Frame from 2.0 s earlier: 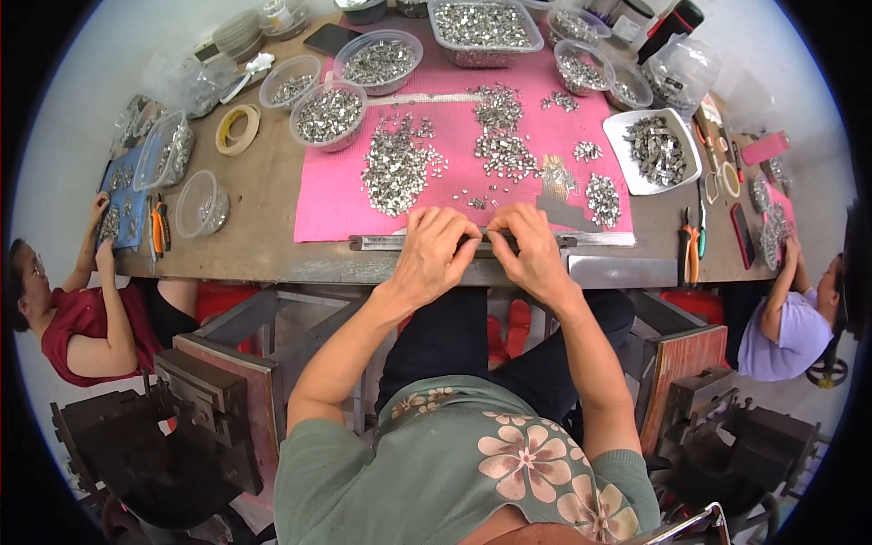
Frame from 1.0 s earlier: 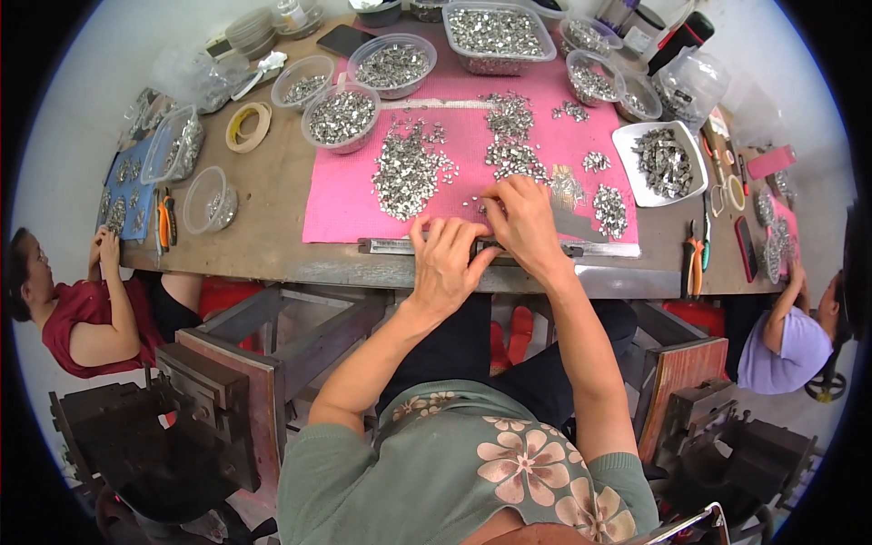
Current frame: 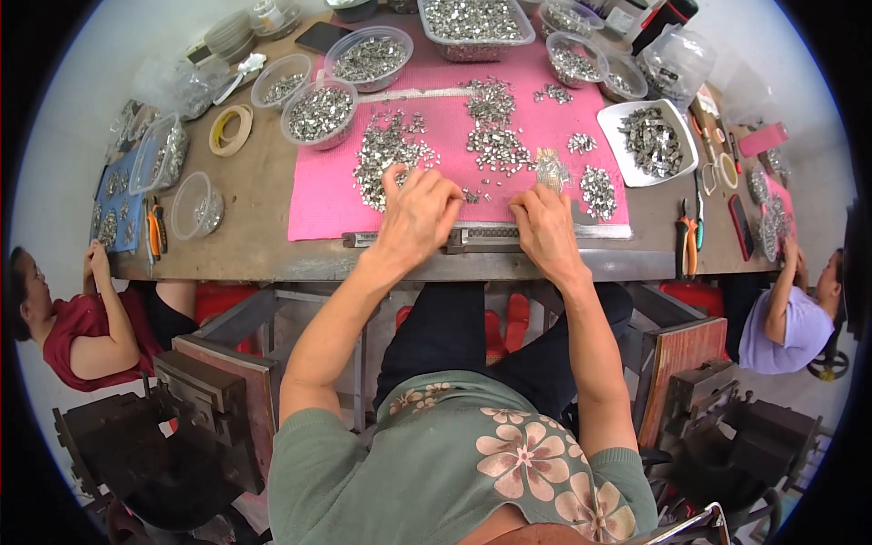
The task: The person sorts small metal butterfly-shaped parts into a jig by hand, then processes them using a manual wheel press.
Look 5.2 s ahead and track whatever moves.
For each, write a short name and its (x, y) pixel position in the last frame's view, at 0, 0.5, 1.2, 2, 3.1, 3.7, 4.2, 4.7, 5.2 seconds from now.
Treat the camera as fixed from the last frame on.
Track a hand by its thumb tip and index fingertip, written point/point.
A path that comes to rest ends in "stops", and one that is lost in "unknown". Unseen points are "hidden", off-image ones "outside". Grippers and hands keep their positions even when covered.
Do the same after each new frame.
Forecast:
left hand: (456, 203)/(455, 199) (470, 233)/(475, 225) (458, 226)/(445, 181) (425, 173)/(419, 169) (429, 172)/(426, 166) (426, 181)/(420, 177) (420, 179)/(414, 176) (418, 179)/(420, 173) (413, 187)/(412, 180)
right hand: (513, 208)/(515, 205) (500, 229)/(503, 225) (499, 225)/(499, 219) (471, 178)/(476, 176) (477, 202)/(476, 197) (475, 186)/(481, 182) (511, 232)/(513, 228) (510, 234)/(513, 231) (439, 168)/(442, 166)

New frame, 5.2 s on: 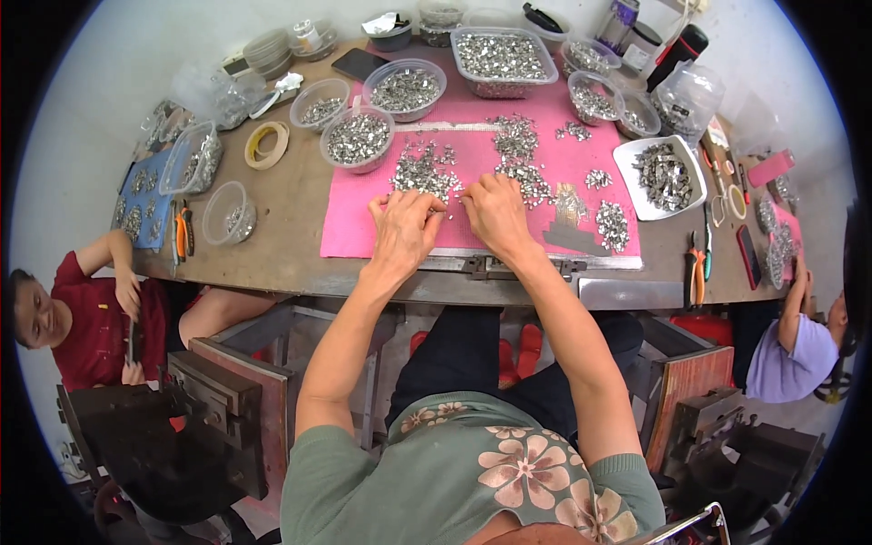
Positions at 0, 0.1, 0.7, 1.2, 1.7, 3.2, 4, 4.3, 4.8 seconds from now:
left hand: (440, 216)/(440, 209) (444, 217)/(442, 211) (446, 214)/(445, 211) (503, 260)/(504, 255) (515, 264)/(516, 256) (510, 264)/(514, 255) (518, 266)/(516, 247) (485, 275)/(475, 247) (472, 292)/(459, 279)
right hand: (465, 199)/(468, 197) (464, 200)/(467, 199) (458, 201)/(465, 198) (532, 251)/(537, 247) (539, 270)/(538, 262) (569, 255)/(570, 247) (546, 269)/(552, 255) (553, 280)/(565, 259) (551, 298)/(563, 281)

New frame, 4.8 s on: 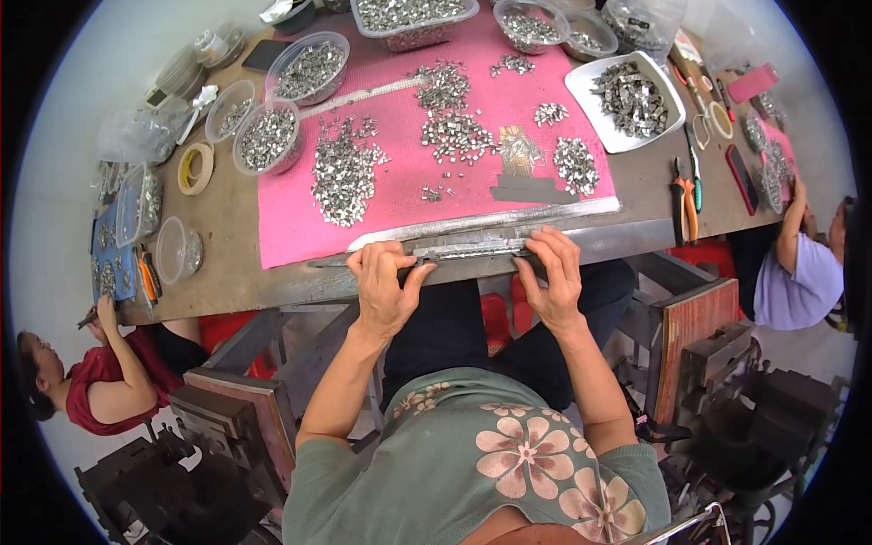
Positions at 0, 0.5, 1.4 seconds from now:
long metal jig: (436, 255) (432, 239) (440, 232)
left hand: (431, 267)/(410, 258) (431, 250)/(409, 232) (462, 210)/(441, 161)
right hand: (521, 257)/(529, 239) (524, 244)/(528, 218) (477, 192)/(461, 159)

